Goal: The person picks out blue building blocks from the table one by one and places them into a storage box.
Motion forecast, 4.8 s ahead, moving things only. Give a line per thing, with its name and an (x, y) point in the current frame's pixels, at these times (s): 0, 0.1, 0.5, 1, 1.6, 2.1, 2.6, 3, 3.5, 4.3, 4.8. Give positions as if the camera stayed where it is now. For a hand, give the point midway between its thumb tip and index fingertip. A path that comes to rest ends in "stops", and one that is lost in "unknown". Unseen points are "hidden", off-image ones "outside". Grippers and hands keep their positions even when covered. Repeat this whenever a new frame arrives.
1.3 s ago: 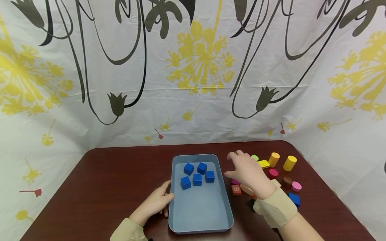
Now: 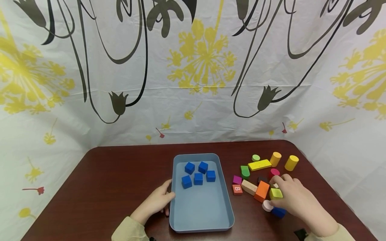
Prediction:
blue cube block: (279, 212) (279, 212) (279, 212) (278, 208) (278, 208) (278, 207) (277, 201) (272, 194) (263, 185) (247, 174) (236, 170)
right hand: (273, 196) (275, 198) (277, 206) (277, 209) (278, 209) (278, 207) (276, 202) (271, 193) (261, 184) (246, 173) (235, 169)

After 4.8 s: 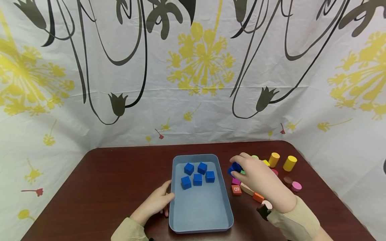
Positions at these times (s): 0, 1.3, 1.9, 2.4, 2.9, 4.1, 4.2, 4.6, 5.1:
blue cube block: (235, 170) (211, 172) (207, 175) (207, 178) (207, 180) (206, 186) stops
right hand: (234, 169) (209, 174) (206, 176) (206, 178) (206, 180) (206, 187) stops

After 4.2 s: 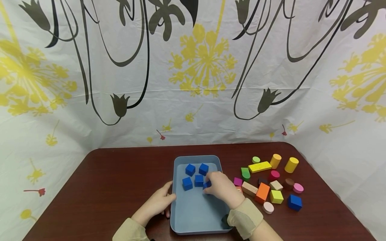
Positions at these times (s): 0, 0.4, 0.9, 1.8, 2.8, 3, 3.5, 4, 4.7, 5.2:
right hand: (208, 188) (207, 187) (208, 185) (223, 175) (250, 175) (257, 177) (273, 183) (283, 190) (289, 196) (291, 198)

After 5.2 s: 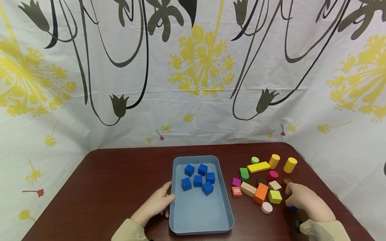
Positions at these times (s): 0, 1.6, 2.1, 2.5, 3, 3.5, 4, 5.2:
blue cube block: (293, 206) (291, 194) (288, 189) (282, 185) (272, 179) (261, 173) (247, 170) (211, 174)
right hand: (289, 197) (291, 189) (288, 185) (282, 183) (272, 176) (261, 171) (247, 168) (211, 175)

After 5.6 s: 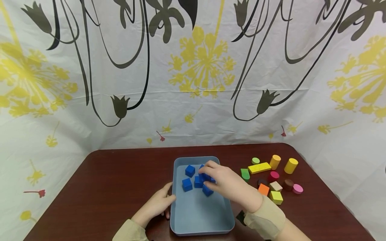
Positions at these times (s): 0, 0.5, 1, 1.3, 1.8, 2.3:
blue cube block: (206, 177) (199, 182) (195, 187) (194, 190) (192, 193) hidden
right hand: (204, 180) (197, 183) (193, 189) (192, 192) (190, 195) unknown

